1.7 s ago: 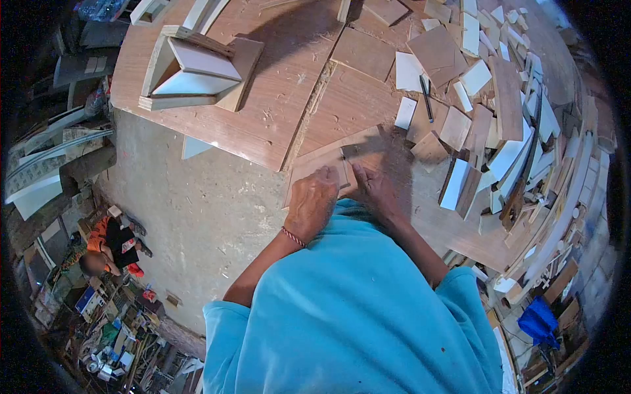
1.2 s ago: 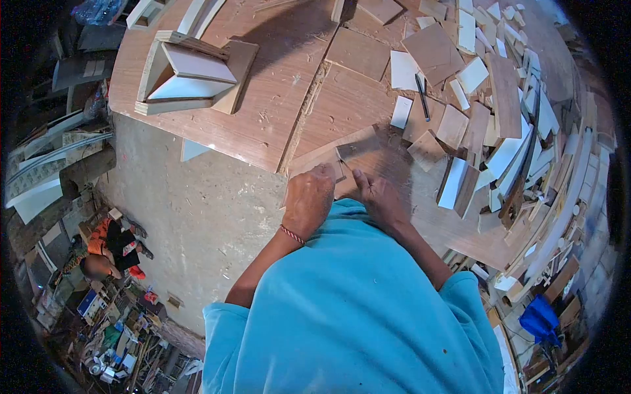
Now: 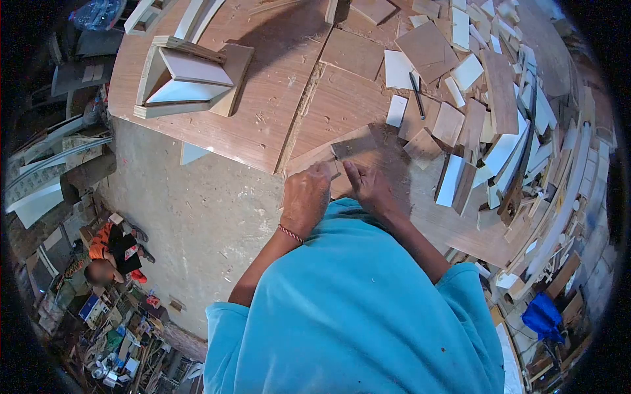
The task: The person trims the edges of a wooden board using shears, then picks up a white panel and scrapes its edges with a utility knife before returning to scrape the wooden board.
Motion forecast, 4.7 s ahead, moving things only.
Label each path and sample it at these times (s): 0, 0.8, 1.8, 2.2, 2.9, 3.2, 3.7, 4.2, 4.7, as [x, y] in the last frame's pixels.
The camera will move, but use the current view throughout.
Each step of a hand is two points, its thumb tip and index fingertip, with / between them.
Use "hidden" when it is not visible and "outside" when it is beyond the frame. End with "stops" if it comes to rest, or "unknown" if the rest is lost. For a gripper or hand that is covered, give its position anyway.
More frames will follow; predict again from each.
square plywood board: [310, 165] [313, 168] [309, 170] [306, 167] [307, 169] [297, 175] [269, 227] [291, 196] [346, 192]
red utility knife: [340, 161] [341, 161] [345, 167] [337, 156] [336, 155] [367, 163] [359, 162] [350, 162] [397, 200]
left hand: [323, 177]/[326, 170] [327, 178]/[328, 173] [324, 180]/[323, 174] [321, 176]/[321, 173] [320, 179]/[319, 178] [307, 195]/[308, 180] [294, 246]/[291, 233] [316, 212]/[317, 195] [362, 216]/[374, 199]
right hand: [349, 164]/[353, 180] [347, 162]/[352, 181] [351, 166]/[356, 185] [345, 160]/[348, 175] [343, 158]/[346, 172] [366, 159]/[372, 154] [337, 179]/[350, 159] [353, 172]/[354, 153] [375, 188]/[375, 181]

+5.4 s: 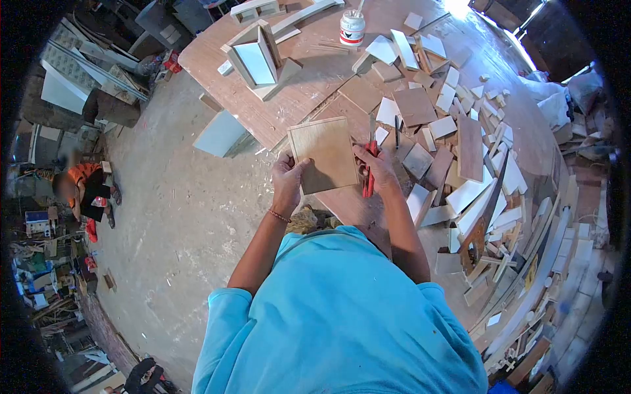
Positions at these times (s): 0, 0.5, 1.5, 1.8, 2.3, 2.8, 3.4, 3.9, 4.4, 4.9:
square plywood board: [323, 155] [312, 149] [302, 141] [306, 138] [315, 142] [311, 143] [314, 148] [322, 138] [321, 142] [322, 148]
red utility knife: [370, 169] [370, 146] [356, 169] [355, 171] [361, 167] [360, 171] [359, 164] [367, 169] [364, 176] [347, 166]
left hand: [308, 161]/[305, 152] [294, 154]/[294, 149] [282, 148]/[283, 144] [289, 142]/[288, 140] [287, 140]/[294, 137] [291, 149]/[293, 141] [299, 144]/[287, 116] [309, 129]/[304, 125] [308, 132]/[308, 127] [316, 142]/[316, 137]
right hand: [356, 149]/[355, 148] [362, 144]/[365, 144] [341, 161]/[344, 151] [340, 162]/[347, 152] [345, 157]/[346, 158] [348, 154]/[349, 156] [343, 155]/[345, 154] [356, 158]/[359, 156] [355, 164]/[356, 164] [342, 171]/[350, 169]

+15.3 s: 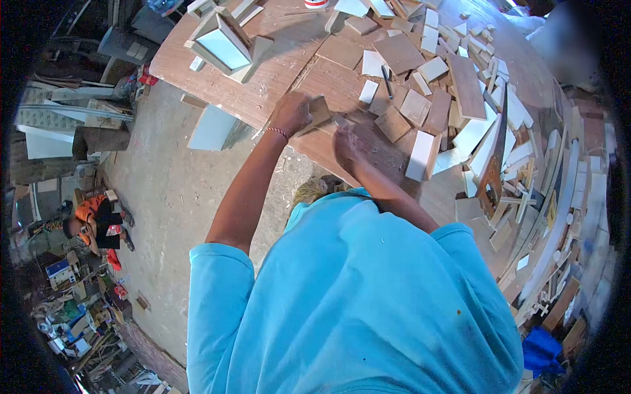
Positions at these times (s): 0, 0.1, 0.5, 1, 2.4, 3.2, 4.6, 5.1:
square plywood board: [317, 113] [316, 113] [315, 114] [315, 113] [296, 127] [300, 121] [294, 86] [299, 76]
red utility knife: [339, 122] [340, 121] [337, 121] [346, 132] [352, 131] [360, 122] [354, 121] [355, 118]
left hand: [304, 114]/[303, 110] [306, 111]/[304, 107] [306, 111]/[303, 108] [306, 114]/[304, 105] [283, 121]/[285, 116] [261, 117]/[272, 108] [259, 106]/[270, 96] [292, 116]/[292, 102]
right hand: [340, 133]/[345, 130] [341, 128]/[345, 126] [340, 129]/[341, 132] [337, 129]/[339, 131] [340, 118]/[342, 125] [348, 101]/[352, 102] [339, 103]/[341, 99] [342, 103]/[344, 98]

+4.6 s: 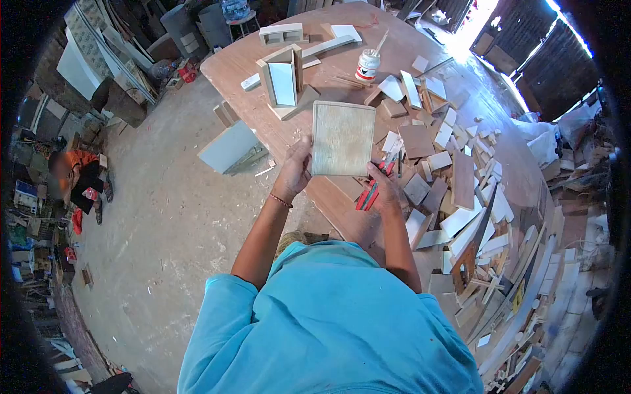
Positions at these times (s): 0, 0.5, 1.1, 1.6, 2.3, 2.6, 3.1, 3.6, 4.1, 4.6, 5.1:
square plywood board: [342, 139] [348, 133] [351, 140] [339, 155] [340, 163] stops
red utility knife: [376, 182] [376, 180] [382, 177] [379, 182] [365, 194] [360, 189] [358, 182] [355, 172] [359, 186] [353, 170] [358, 183]
left hand: [313, 142]/[322, 139] [334, 160]/[336, 150] [328, 161]/[329, 153] [321, 148]/[321, 149] [338, 151]/[340, 149] [335, 158]/[336, 155] [336, 158]/[337, 156] stops
right hand: [370, 164]/[371, 162] [371, 165]/[372, 162] [376, 164]/[377, 160] [378, 166]/[377, 167] [360, 183]/[364, 189] [354, 185]/[360, 191] [356, 183]/[360, 188] [357, 180]/[361, 181] [357, 184]/[360, 188] [355, 181]/[355, 178] [355, 184]/[357, 188]

